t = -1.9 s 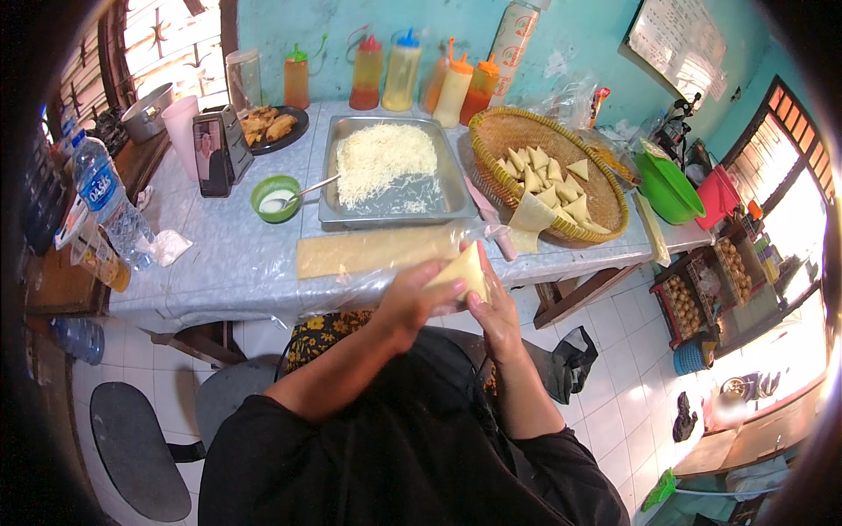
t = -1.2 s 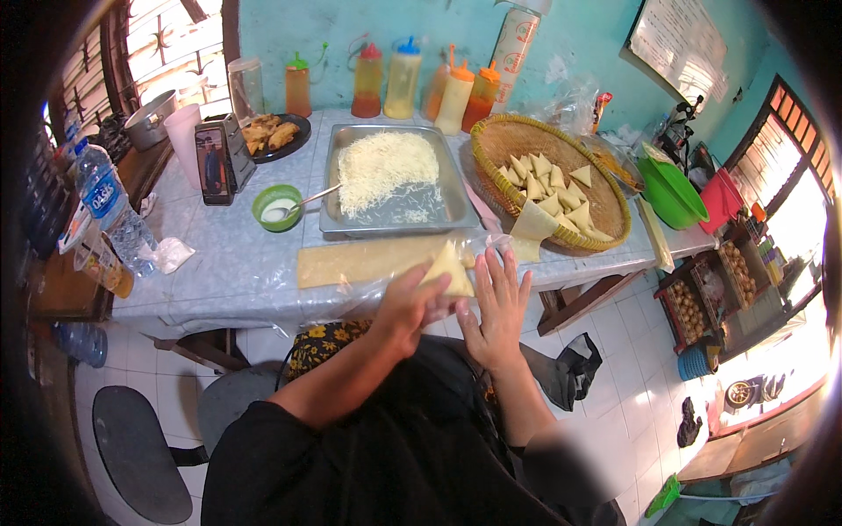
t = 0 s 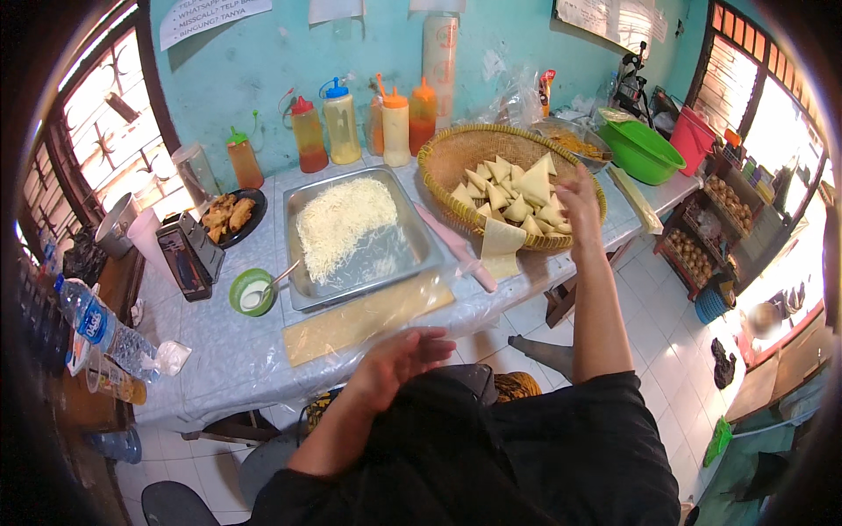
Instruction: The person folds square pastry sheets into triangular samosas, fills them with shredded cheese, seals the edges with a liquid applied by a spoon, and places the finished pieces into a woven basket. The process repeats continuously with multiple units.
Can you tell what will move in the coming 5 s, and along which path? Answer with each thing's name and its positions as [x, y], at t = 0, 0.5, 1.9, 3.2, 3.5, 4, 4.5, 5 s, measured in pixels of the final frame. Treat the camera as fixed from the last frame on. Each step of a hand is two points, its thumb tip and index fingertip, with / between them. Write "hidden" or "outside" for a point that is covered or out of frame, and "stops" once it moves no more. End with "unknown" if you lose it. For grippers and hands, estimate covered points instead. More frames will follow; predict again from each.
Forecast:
folded triangular samosa: [535, 181] [554, 214] stops
thin pastry sheet: [501, 245] [500, 245] [501, 355] [477, 340] [468, 343] [468, 364] [482, 354] [467, 364]
left hand: [413, 333]/[442, 333] [405, 333]/[432, 332] [470, 280]/[485, 271] [430, 339]/[455, 294] [427, 340]/[452, 299] [452, 366]/[472, 325] [449, 358]/[477, 319] [427, 319]/[476, 318]
right hand: [558, 190]/[570, 169] [508, 264]/[520, 257] [548, 398]/[526, 381] [495, 337]/[508, 295] [529, 316]/[486, 297] [495, 349]/[486, 329] [506, 351]/[498, 316] [487, 367]/[487, 356]

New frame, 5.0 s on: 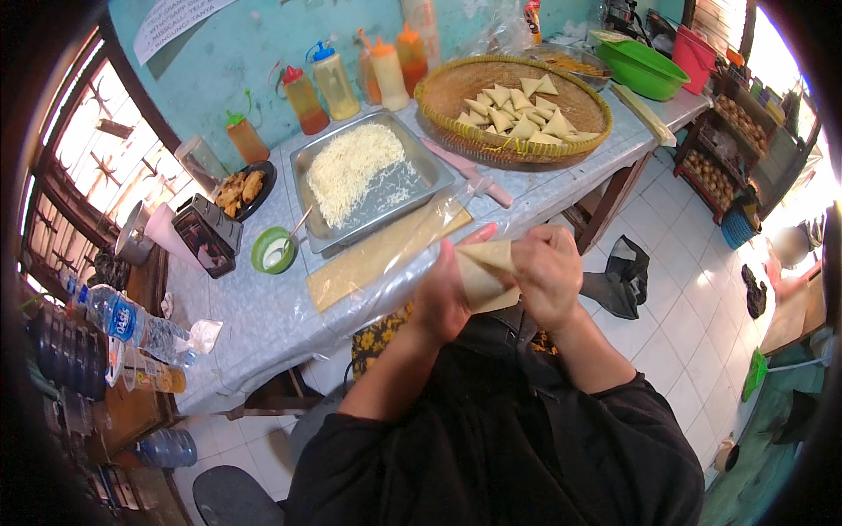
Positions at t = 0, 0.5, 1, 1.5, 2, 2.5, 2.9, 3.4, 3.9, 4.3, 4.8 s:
thin pastry sheet: [488, 271] [471, 266] [478, 258] [437, 225] [340, 134] [345, 143] [356, 146] [363, 149] [364, 153] [362, 162] [364, 175]
left hand: [443, 233]/[494, 230] [441, 238]/[478, 226] [437, 238]/[468, 218] [443, 249]/[451, 217] [352, 150]/[343, 130] [358, 159]/[338, 137] [370, 164]/[353, 142] [375, 168]/[363, 145] [375, 173]/[364, 148] [376, 183]/[362, 154] [371, 194]/[364, 165]
right hand: [511, 276]/[508, 262] [488, 304]/[484, 287] [501, 260]/[496, 208] [445, 207]/[407, 191] [403, 145]/[398, 143] [392, 214]/[384, 205] [429, 204]/[424, 199] [374, 234]/[374, 224] [389, 233]/[381, 226] [419, 190]/[410, 197] [372, 146]/[353, 152]

